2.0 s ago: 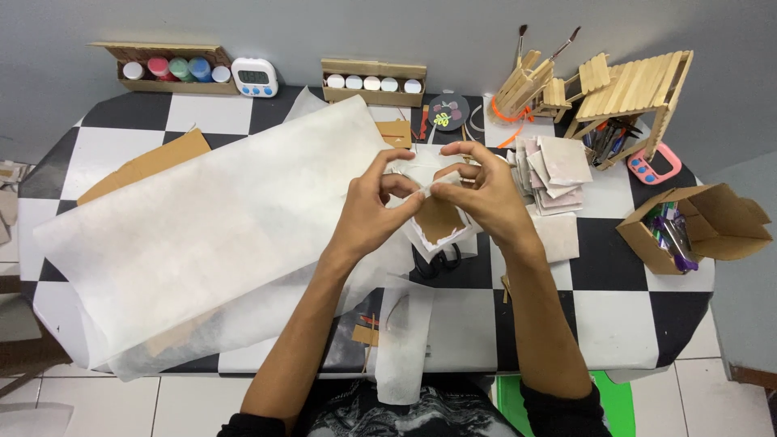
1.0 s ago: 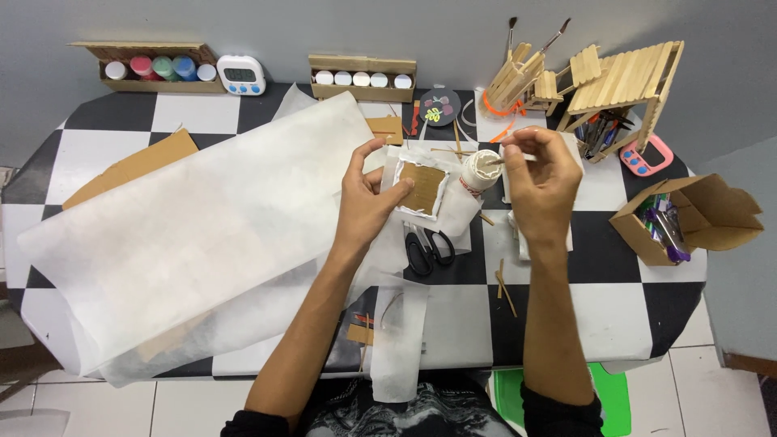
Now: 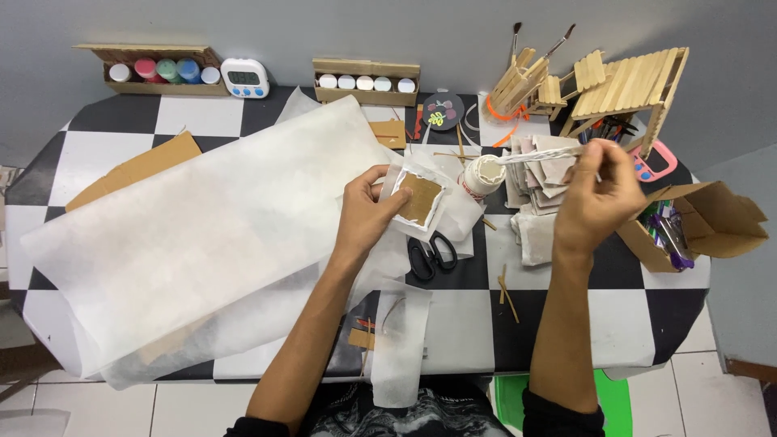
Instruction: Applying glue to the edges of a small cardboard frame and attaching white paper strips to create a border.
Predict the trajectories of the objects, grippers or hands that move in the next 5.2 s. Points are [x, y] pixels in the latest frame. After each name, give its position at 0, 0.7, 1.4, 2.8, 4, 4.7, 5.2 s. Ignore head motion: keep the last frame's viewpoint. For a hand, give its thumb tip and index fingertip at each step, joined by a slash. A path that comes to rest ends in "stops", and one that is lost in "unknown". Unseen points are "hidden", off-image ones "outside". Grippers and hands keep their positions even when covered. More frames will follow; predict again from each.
cardboard square with white paper border: [418, 199] [428, 213] [427, 210] [430, 200] [454, 218] [453, 214] [419, 144]
glue-coated applicator stick: [543, 154] [474, 158] [506, 152] hidden hidden hidden [502, 160]
left hand: [408, 190]/[410, 177] [427, 207]/[423, 180] [425, 205]/[423, 178] [423, 198]/[411, 178] [411, 212]/[420, 201] [418, 220]/[421, 188] [386, 172]/[386, 156]
right hand: [597, 145]/[586, 144] [522, 137]/[519, 135] [562, 137]/[557, 132] [438, 190]/[462, 146] [452, 206]/[453, 159] [445, 202]/[452, 136] [434, 195]/[441, 157]

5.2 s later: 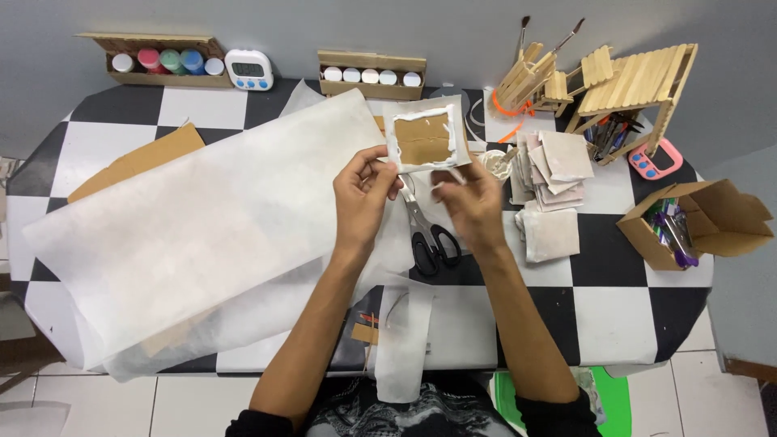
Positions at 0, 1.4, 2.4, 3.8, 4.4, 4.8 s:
cardboard square with white paper border: [425, 137] [431, 141] [423, 151] [435, 146] [416, 167] [426, 171]
left hand: [392, 166]/[392, 149] [417, 172]/[412, 160] [438, 173]/[427, 183] [430, 182]/[428, 176] [408, 165]/[402, 162] [427, 176]/[414, 154]
right hand: [439, 190]/[446, 151] [426, 169]/[430, 165] [433, 163]/[434, 183] [446, 163]/[443, 171] [428, 172]/[425, 174] [429, 165]/[430, 166]

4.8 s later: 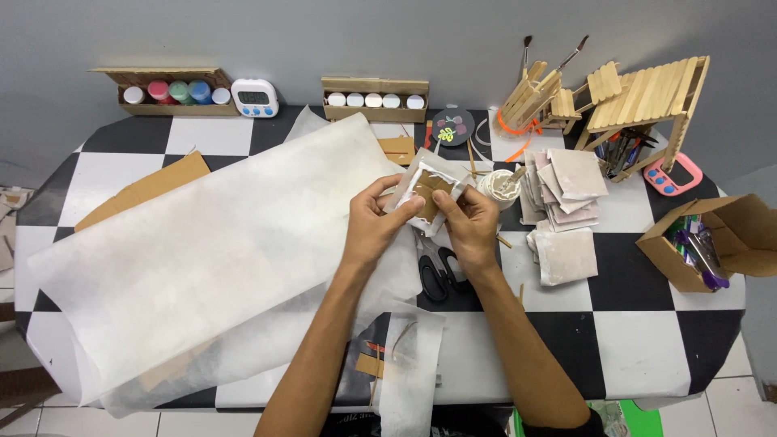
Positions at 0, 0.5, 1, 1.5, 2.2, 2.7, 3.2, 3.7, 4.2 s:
cardboard square with white paper border: [430, 193] [424, 203] [435, 203] [438, 201] [422, 167] [423, 171] [430, 184] [444, 201] [444, 201]
glue-coated applicator stick: [516, 176] [516, 176] [516, 176] [516, 176] [516, 176] [512, 181] [544, 172] [458, 185] [457, 185]
left hand: [431, 198]/[417, 176] [419, 200]/[417, 190] [391, 182]/[424, 182] [409, 189]/[416, 183] [399, 184]/[395, 166] [399, 184]/[390, 174] [405, 189]/[393, 172] [416, 199]/[397, 182] [418, 200]/[398, 183]
right hand: [434, 187]/[434, 188] [427, 193]/[426, 192] [441, 191]/[441, 181] [447, 190]/[446, 178] [522, 178]/[525, 169] [523, 165]/[522, 167] [604, 172]/[603, 177] [496, 178]/[502, 179] [497, 177]/[504, 178]

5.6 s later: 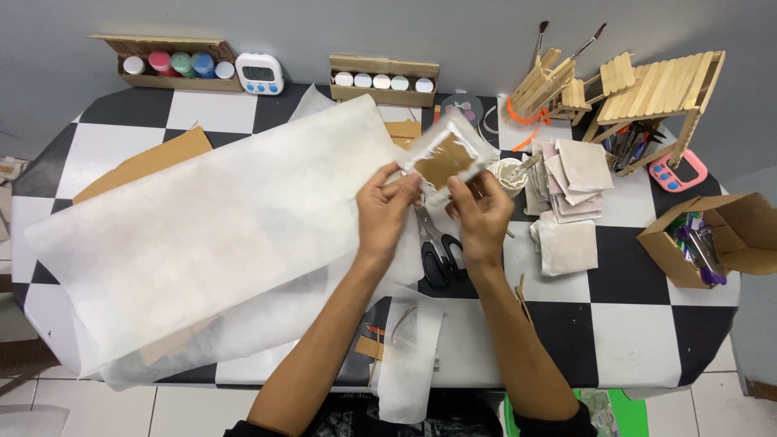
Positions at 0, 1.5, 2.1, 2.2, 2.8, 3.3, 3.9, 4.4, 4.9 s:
cardboard square with white paper border: [444, 159] [460, 195] [432, 163] [418, 154] [421, 152] [420, 154] [427, 161] [414, 163] [419, 164]
left hand: [418, 176]/[409, 160] [442, 202]/[432, 179] [420, 183]/[417, 170] [408, 178]/[405, 165] [416, 177]/[412, 166] [419, 182]/[413, 171] [431, 188]/[420, 173] [433, 181]/[419, 185] [438, 180]/[424, 182]
right hand: [451, 180]/[455, 169] [463, 197]/[452, 186] [454, 172]/[477, 131] [466, 179]/[493, 146] [438, 185]/[437, 186] [449, 179]/[463, 166] [453, 180]/[455, 171] [446, 186]/[446, 177] [447, 180]/[445, 176]

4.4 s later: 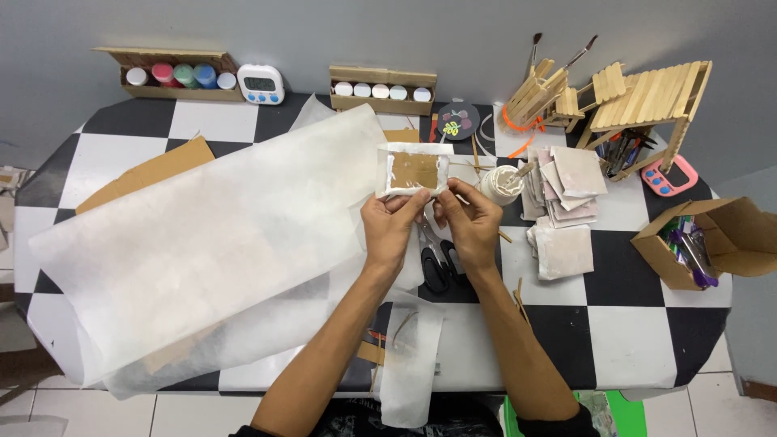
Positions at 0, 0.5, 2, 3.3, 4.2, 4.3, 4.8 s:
cardboard square with white paper border: [414, 170] [418, 171] [427, 165] [441, 192] [445, 198] [445, 198] [447, 204]
glue-coated applicator stick: [524, 170] [524, 170] [524, 170] [554, 169] [502, 164] [504, 164] [454, 177]
left hand: [432, 188]/[418, 191] [437, 186]/[424, 188] [403, 180]/[419, 193] [418, 183]/[420, 174] [421, 188]/[422, 176] [420, 188]/[413, 169] [425, 191]/[407, 189]
right hand: [445, 193]/[445, 183] [445, 186]/[444, 182] [452, 188]/[448, 181] [599, 156]/[599, 159] [554, 154]/[555, 156] [560, 154]/[560, 155] [494, 167]/[497, 166]

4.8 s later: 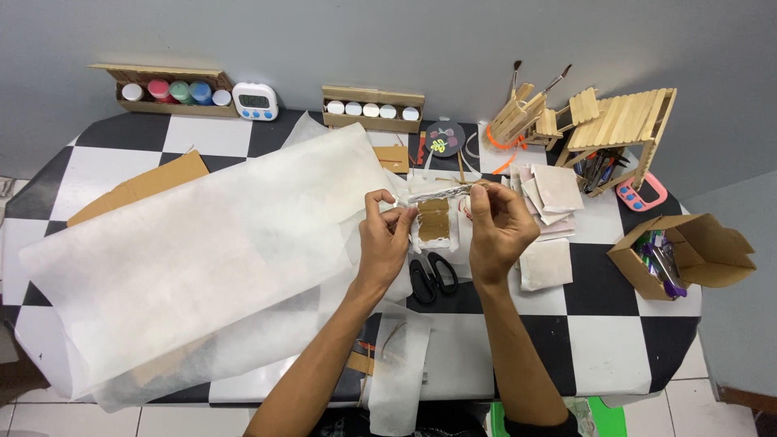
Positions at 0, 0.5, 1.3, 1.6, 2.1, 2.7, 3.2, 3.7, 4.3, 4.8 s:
cardboard square with white paper border: [433, 220] [430, 218] [427, 214] [426, 213] [436, 190] [434, 186] [435, 188] [424, 206] [421, 221] [419, 233]
glue-coated applicator stick: [439, 194] [482, 189] [500, 195] hidden hidden hidden hidden hidden hidden hidden
left hand: [412, 207]/[395, 205] [408, 207]/[393, 204] [401, 204]/[388, 199] [401, 202]/[387, 195] [414, 209]/[401, 191] [395, 204]/[402, 193] [415, 211]/[414, 206] [382, 194]/[395, 189] [403, 208]/[403, 201] [399, 217]/[405, 199]
right hand: [476, 186]/[479, 185] [530, 186]/[533, 186] [527, 191]/[524, 176] [447, 207]/[449, 190] [461, 186]/[462, 177] [459, 181]/[461, 174] [460, 183]/[463, 175] [447, 199]/[450, 189] [452, 195]/[442, 186] [450, 209]/[440, 206]

